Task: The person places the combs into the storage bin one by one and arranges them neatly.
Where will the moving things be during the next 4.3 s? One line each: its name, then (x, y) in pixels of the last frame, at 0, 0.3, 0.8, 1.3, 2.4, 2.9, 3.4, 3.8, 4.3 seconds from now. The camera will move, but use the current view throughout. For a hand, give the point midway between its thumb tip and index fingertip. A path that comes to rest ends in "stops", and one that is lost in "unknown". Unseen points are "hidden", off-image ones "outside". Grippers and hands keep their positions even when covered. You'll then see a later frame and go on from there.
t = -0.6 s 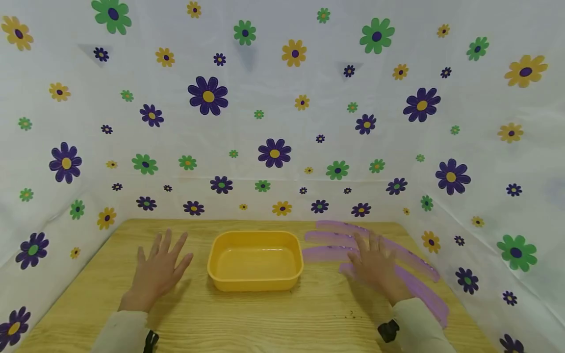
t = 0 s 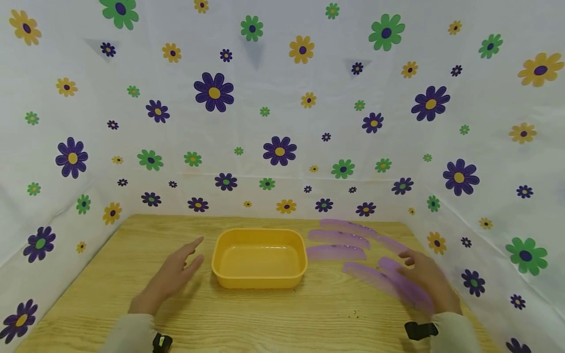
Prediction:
translucent purple comb: (410, 288) (410, 288) (410, 288) (411, 287) (409, 287) (402, 273) (370, 253) (341, 239) (316, 240)
left hand: (207, 243) (212, 245) (219, 245) stops
right hand: (396, 258) (405, 266) (413, 278) (415, 282) (410, 278) (402, 259) (369, 241) (341, 232) (317, 229)

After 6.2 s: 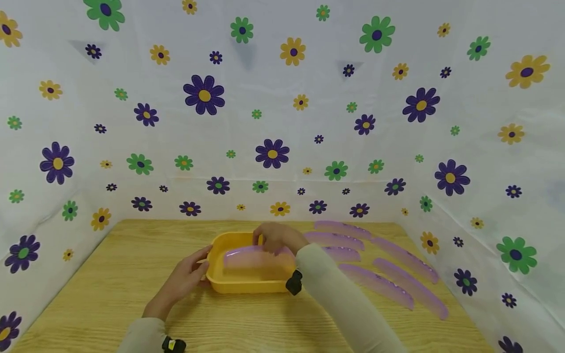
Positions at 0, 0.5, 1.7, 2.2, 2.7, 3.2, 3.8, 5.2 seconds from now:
translucent purple comb: (259, 259) (255, 268) (253, 274) stops
right hand: (264, 247) (261, 257) (260, 261) (259, 258) (281, 251) (315, 246) (342, 253) (365, 264)

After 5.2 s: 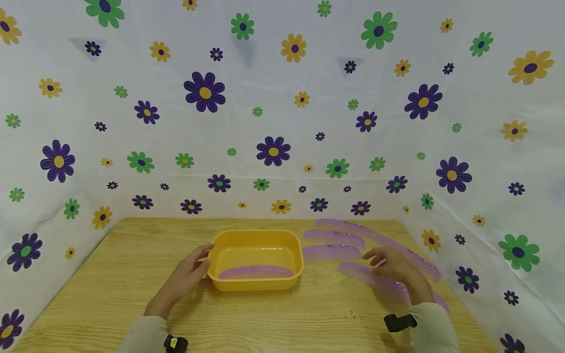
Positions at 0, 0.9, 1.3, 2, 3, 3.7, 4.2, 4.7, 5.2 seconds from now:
translucent purple comb: (376, 279) (376, 279) (376, 279) (379, 282) (378, 281) (378, 283) (378, 280) (371, 274) (360, 264)
right hand: (367, 262) (370, 266) (371, 268) (375, 273) (375, 274) (375, 269) (374, 265) (369, 260) (359, 250)

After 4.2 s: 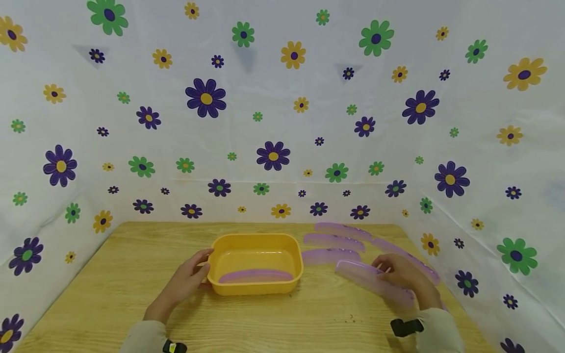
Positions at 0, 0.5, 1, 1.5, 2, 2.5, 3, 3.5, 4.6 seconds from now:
translucent purple comb: (374, 279) (371, 272) (360, 262) (350, 253) (337, 247) (333, 241) (319, 240) (306, 242) (280, 245)
right hand: (374, 269) (369, 263) (359, 254) (348, 247) (334, 239) (331, 232) (316, 230) (303, 232) (278, 236)

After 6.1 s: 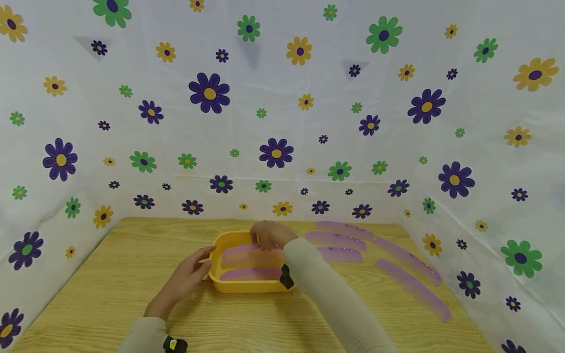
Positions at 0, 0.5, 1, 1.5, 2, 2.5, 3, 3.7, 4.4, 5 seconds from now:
right hand: (260, 245) (261, 248) (259, 247) (257, 247) (265, 242) (277, 241) (306, 240) (358, 250) (385, 257) (393, 259)

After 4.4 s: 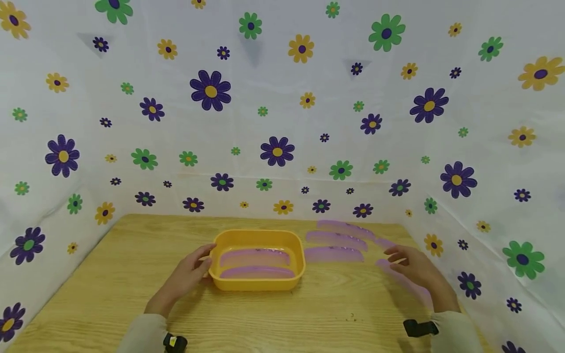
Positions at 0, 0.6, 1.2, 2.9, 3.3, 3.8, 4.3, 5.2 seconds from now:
translucent purple comb: (411, 284) (411, 284) (411, 284) (411, 283) (409, 283) (405, 277) (400, 272) (377, 264)
right hand: (386, 257) (394, 259) (400, 263) (407, 276) (410, 272) (404, 264) (398, 259) (376, 252)

